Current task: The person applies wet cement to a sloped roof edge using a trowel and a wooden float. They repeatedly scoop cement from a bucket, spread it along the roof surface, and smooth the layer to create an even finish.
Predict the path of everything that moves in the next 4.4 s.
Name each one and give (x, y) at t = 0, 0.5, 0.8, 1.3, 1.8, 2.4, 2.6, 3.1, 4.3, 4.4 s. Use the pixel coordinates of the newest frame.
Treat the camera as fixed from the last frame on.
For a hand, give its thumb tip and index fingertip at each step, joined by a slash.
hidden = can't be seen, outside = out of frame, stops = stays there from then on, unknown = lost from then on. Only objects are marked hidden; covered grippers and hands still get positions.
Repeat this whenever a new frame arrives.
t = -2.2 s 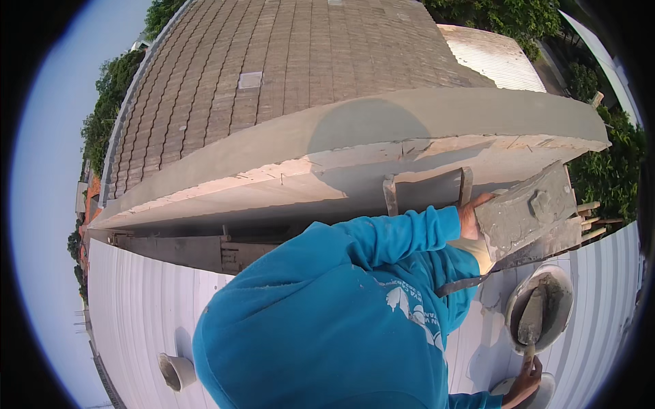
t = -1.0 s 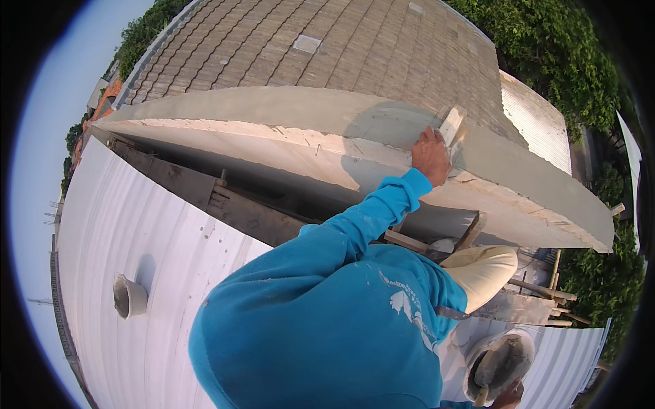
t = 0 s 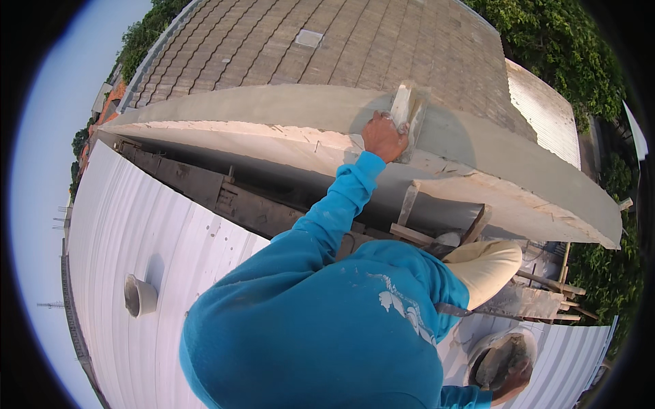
wooden plastering float: (405, 118) (474, 130) (429, 120) (455, 129) (311, 105) (492, 160) (450, 124) (300, 96) (544, 170) (538, 162)
left hand: (405, 127)/(388, 123) (467, 142)/(451, 127) (426, 136)/(409, 125) (448, 149)/(438, 131) (310, 112)/(293, 109) (480, 169)/(468, 153) (442, 135)/(425, 123) (300, 96)/(287, 107) (547, 172)/(528, 167) (537, 160)/(517, 156)
right hand: (531, 355)/(528, 355) (526, 365)/(522, 363) (526, 357)/(523, 357) (527, 363)/(526, 355) (534, 352)/(533, 349) (540, 354)/(537, 353) (533, 365)/(532, 360) (538, 352)/(536, 348) (526, 374)/(523, 372) (526, 372)/(524, 370)

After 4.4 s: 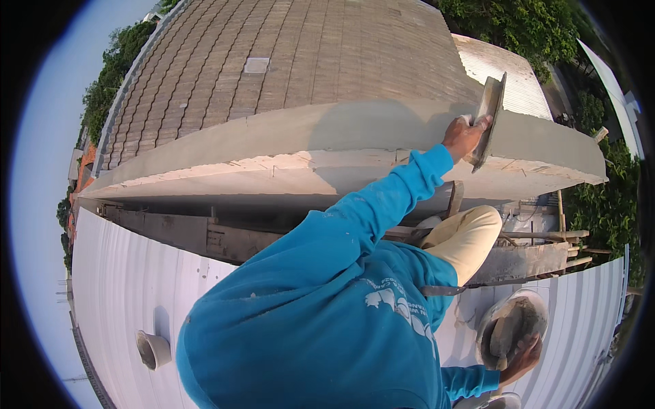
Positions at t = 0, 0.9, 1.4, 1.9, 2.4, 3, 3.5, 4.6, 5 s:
wooden plastering float: (489, 121) (501, 149) (246, 120) (268, 124) (413, 117) (549, 156) (463, 147) (550, 148) (507, 127)
left hand: (486, 119)/(468, 121) (492, 157)/(479, 140) (245, 120)/(239, 129) (267, 123)/(258, 130) (417, 117)/(392, 117) (548, 154)/(540, 160) (443, 157)/(458, 158) (337, 153)/(341, 150) (332, 158)/(337, 151)
right hand: (539, 332)/(537, 330) (549, 313)/(548, 309) (542, 306)/(541, 297) (539, 298)/(537, 296) (535, 306)/(535, 306) (544, 306)/(543, 300) (473, 212)/(455, 198) (548, 154)/(548, 167) (512, 135)/(528, 134)

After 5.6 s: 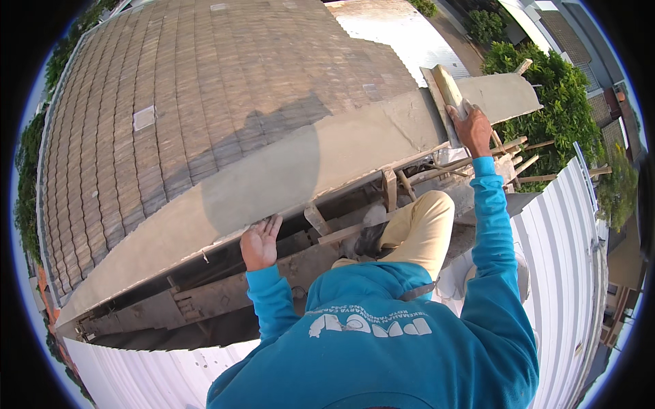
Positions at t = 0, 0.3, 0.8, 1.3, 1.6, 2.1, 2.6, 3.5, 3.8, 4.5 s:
wooden plastering float: (447, 102) (317, 156) (475, 98) (540, 108) (534, 88) (478, 89) (535, 96) (526, 91) (523, 87) (539, 98)
left hand: (256, 224)/(261, 213) (257, 219)/(261, 209) (255, 221)/(256, 210) (250, 230)/(243, 213) (245, 233)/(238, 218) (245, 230)/(240, 227) (251, 226)/(237, 226) (253, 227)/(241, 225) (247, 227)/(232, 229) (243, 225)/(236, 225)
right hand: (448, 108)/(465, 103) (329, 162)/(345, 144) (493, 120)/(481, 112) (551, 107)/(538, 108) (536, 85)/(538, 94) (481, 91)/(492, 90) (532, 91)/(540, 102) (527, 95)/(533, 87) (524, 90)/(528, 80) (539, 95)/(543, 100)

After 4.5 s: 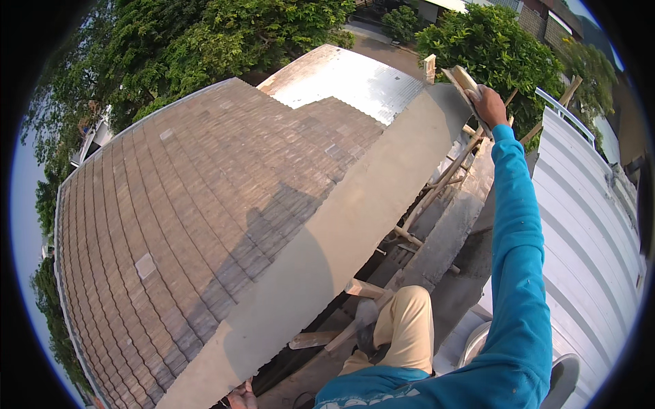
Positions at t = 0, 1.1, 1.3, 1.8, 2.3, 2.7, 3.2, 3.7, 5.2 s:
wooden plastering float: (468, 95) (457, 98) (455, 96) (344, 217) (269, 311) (418, 140) (308, 250) (439, 108) (466, 98)
left hand: (239, 380)/(238, 376) (248, 379)/(239, 375) (242, 390)/(234, 376) (257, 390)/(244, 373) (250, 385)/(239, 368) (258, 388)/(245, 371) (248, 389)/(237, 371) (248, 392)/(239, 375) (240, 391)/(237, 393)
right hand: (466, 92)/(474, 93) (458, 97)/(464, 92) (461, 92)/(465, 89) (348, 216)/(357, 194) (267, 316)/(274, 285) (410, 147)/(418, 136) (328, 256)/(324, 233) (435, 108)/(447, 94) (460, 91)/(474, 98)

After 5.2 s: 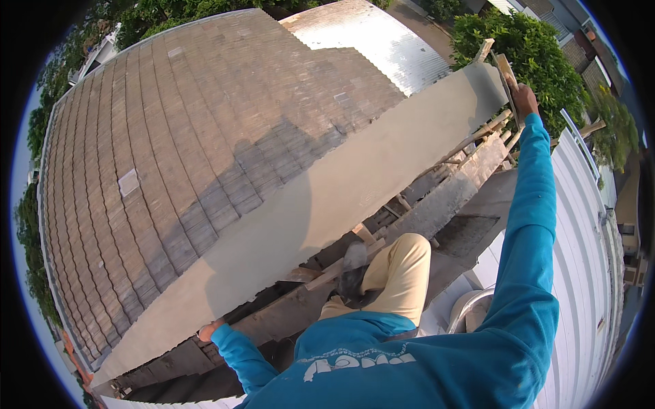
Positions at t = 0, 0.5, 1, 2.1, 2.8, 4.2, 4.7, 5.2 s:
wooden plastering float: (508, 87) (457, 96) (274, 234) (375, 150) (182, 341) (222, 270) (175, 332) (184, 363)
left hand: (211, 320)/(207, 323) (208, 313)/(205, 319) (206, 312)/(206, 308) (201, 313)/(198, 320) (205, 317)/(205, 311) (197, 309)/(196, 316) (211, 321)/(210, 324) (213, 317)/(213, 320)
right hand: (505, 79)/(514, 91) (453, 86)/(471, 93) (270, 238)/(299, 220) (359, 147)/(380, 141) (178, 342)/(183, 325) (206, 275)/(222, 250) (163, 332)/(167, 318) (172, 363)/(183, 356)

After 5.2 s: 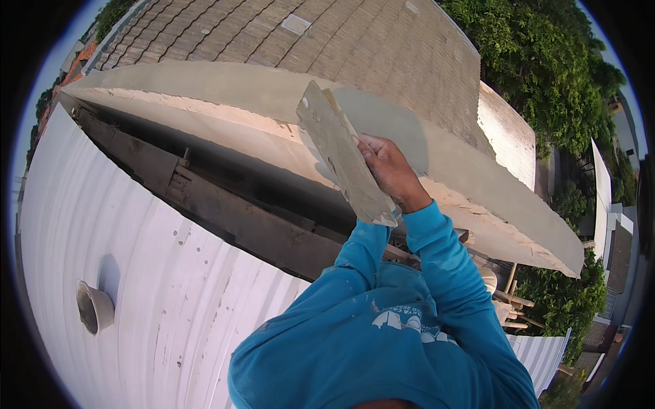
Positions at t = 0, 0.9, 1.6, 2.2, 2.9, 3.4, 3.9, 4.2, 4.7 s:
wooden plastering float: (344, 155) (456, 228) (267, 84) (369, 116) (398, 110) (400, 121) (527, 222) (542, 272) (503, 334)
left hand: (358, 168)/(338, 168) (439, 236)/(446, 232) (271, 76)/(249, 91) (376, 119)/(341, 120) (403, 114)/(370, 117) (406, 125)/(375, 124) (529, 222)/(510, 208) (542, 263)/(538, 268) (488, 328)/(498, 329)
right hand: (351, 138)/(340, 150) (468, 230)/(447, 215) (506, 271)/(496, 256) (493, 264)/(482, 251) (508, 278)/(501, 265) (500, 285)/(492, 272) (514, 298)/(507, 283) (513, 367)/(516, 364) (463, 399)/(467, 404)

